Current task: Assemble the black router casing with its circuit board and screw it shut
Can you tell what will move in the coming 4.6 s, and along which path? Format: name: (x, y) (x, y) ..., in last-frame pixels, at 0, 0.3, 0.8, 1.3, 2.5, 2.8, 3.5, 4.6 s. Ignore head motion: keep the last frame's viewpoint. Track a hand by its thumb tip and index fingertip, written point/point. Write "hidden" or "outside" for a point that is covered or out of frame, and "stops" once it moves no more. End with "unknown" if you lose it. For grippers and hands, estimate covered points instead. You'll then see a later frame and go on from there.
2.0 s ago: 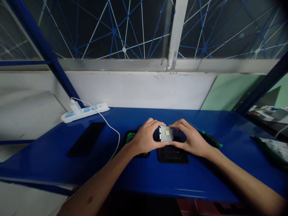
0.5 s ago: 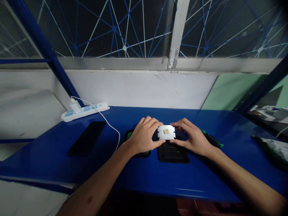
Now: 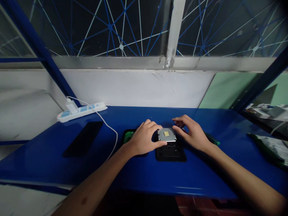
silver metal plate with yellow pad: (166, 135) (168, 140) (170, 144) (171, 144) (170, 145) (170, 145) (170, 145) (172, 144)
screwdriver with clear and red handle: hidden (179, 126) (179, 126) (179, 126) (176, 121) (173, 122) (173, 122) (185, 124)
left hand: (166, 144)/(163, 132) (168, 149)/(165, 136) (171, 152)/(166, 141) (171, 153)/(167, 141) (152, 118)/(156, 121) (152, 118)/(156, 123) (155, 121)/(157, 127) (176, 151)/(172, 144)
right hand: (174, 127)/(172, 121) (173, 127)/(173, 122) (177, 127)/(175, 123) (178, 126)/(175, 124) (178, 121)/(182, 114) (177, 122)/(181, 116) (177, 122)/(181, 116) (186, 114)/(187, 111)

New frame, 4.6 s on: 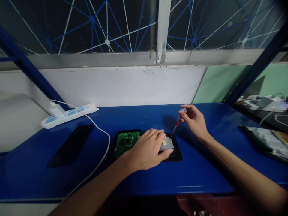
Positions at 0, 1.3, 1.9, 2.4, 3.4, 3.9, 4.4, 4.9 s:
left hand: (171, 150)/(166, 143) (168, 144)/(169, 140) (168, 144)/(171, 140) (169, 144)/(170, 140) (177, 168)/(169, 139) (173, 167)/(168, 138) stops
right hand: (179, 111)/(181, 108) (178, 111)/(180, 109) (178, 112)/(179, 108) (177, 118)/(179, 105) (174, 122)/(176, 109) (175, 121)/(175, 108) (179, 118)/(174, 107) (181, 117)/(175, 106)

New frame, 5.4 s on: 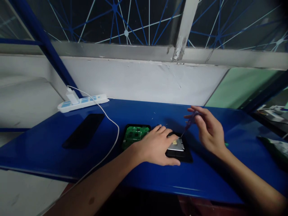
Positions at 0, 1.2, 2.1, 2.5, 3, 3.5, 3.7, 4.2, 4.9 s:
right hand: (195, 117)/(191, 107) (194, 118)/(192, 103) (192, 119)/(190, 106) (193, 118)/(189, 110) (195, 119)/(190, 105) (189, 120)/(189, 110) (196, 117)/(191, 106) (192, 119)/(189, 111) (193, 118)/(191, 105)

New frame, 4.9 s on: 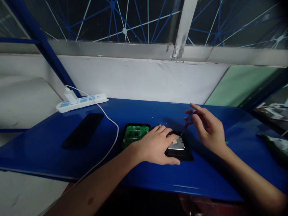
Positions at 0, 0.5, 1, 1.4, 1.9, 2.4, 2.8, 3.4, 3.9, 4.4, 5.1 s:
screwdriver with clear and red handle: (188, 123) (189, 123) (190, 124) (191, 119) (177, 120) (174, 121) (174, 121) (182, 118) (194, 128) (195, 130) (193, 131)
left hand: (181, 165)/(178, 137) (181, 165)/(178, 137) (181, 165)/(178, 137) (174, 133)/(174, 128) (153, 110)/(159, 115) (155, 111)/(160, 117) (156, 111)/(160, 118) (162, 115)/(165, 122) (181, 146)/(178, 141) (182, 157)/(180, 148) (182, 161)/(183, 150)
right hand: (193, 117)/(191, 104) (195, 116)/(192, 102) (192, 117)/(191, 104) (194, 116)/(200, 100) (181, 121)/(185, 116) (179, 122)/(183, 117) (179, 121)/(183, 117) (189, 114)/(192, 111) (198, 116)/(196, 111) (198, 116)/(194, 113) (195, 117)/(192, 114)

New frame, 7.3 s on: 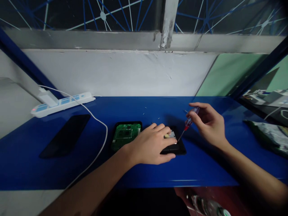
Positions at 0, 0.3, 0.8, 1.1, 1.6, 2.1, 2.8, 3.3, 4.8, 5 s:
screwdriver with clear and red handle: (188, 124) (187, 124) (187, 123) (185, 123) (180, 125) (182, 123) stops
left hand: (175, 156)/(175, 143) (175, 156)/(175, 143) (175, 156)/(174, 145) (175, 156)/(172, 143) (176, 158)/(173, 130) (176, 160)/(170, 128) (176, 160)/(171, 125) (175, 159)/(171, 127) (175, 159)/(172, 130) (175, 159)/(172, 130)
right hand: (188, 113)/(189, 105) (188, 113)/(189, 105) (189, 114)/(189, 104) (187, 117)/(188, 102) (181, 122)/(180, 107) (187, 119)/(184, 105) (192, 117)/(188, 104) (189, 121)/(187, 107) (187, 121)/(188, 111) (194, 120)/(187, 110)

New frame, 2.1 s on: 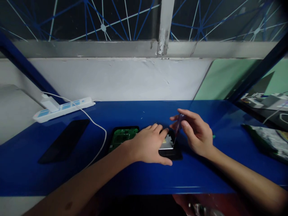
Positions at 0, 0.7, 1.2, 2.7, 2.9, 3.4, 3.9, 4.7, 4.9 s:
right hand: (182, 125)/(179, 110) (187, 123)/(182, 110) (184, 127)/(182, 113) (182, 126)/(183, 117) (188, 126)/(181, 116) (188, 122)/(181, 109) (189, 123)/(181, 109) (185, 126)/(181, 114) (190, 122)/(181, 110)

